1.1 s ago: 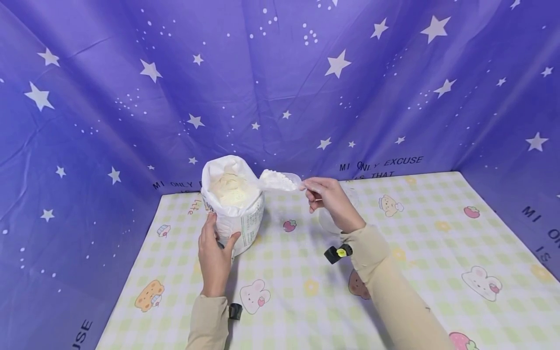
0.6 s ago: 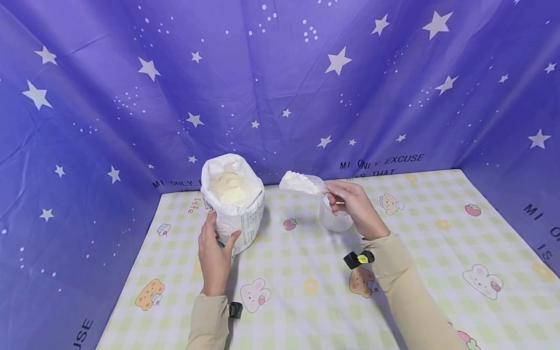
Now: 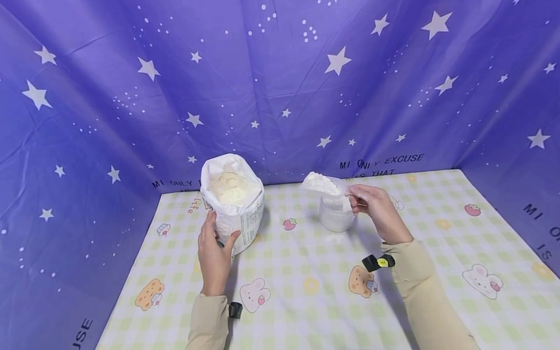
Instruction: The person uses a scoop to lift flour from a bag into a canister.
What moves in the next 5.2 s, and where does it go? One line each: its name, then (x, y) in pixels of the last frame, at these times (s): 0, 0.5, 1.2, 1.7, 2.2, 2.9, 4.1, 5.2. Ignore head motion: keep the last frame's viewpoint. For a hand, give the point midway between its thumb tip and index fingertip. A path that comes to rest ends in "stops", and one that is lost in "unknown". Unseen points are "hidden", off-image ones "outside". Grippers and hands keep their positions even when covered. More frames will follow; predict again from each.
translucent plastic scoop: (328, 186) (341, 187) (354, 191) (356, 195) (357, 196) (357, 195) (354, 194) (359, 192)
right hand: (355, 191) (369, 193) (381, 195) (385, 194) (381, 193) (378, 192) (376, 193) (380, 191)

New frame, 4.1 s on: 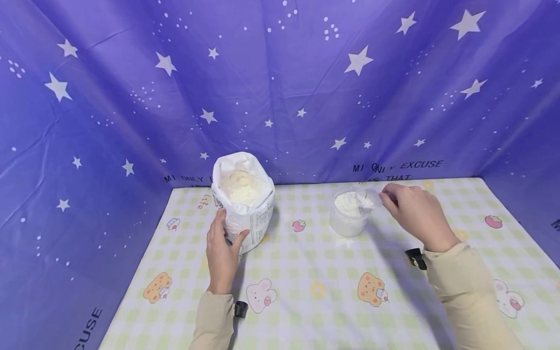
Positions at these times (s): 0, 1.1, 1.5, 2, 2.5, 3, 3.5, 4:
translucent plastic scoop: (369, 199) (374, 197) (374, 197) (357, 203) (339, 211) (319, 225) (312, 231) (311, 235)
left hand: (243, 222) (243, 222) (243, 222) (243, 221) (242, 222) (241, 221) (240, 221) (267, 229)
right hand: (393, 200) (397, 197) (399, 198) (385, 206) (364, 216) (342, 231) (334, 237) (332, 248)

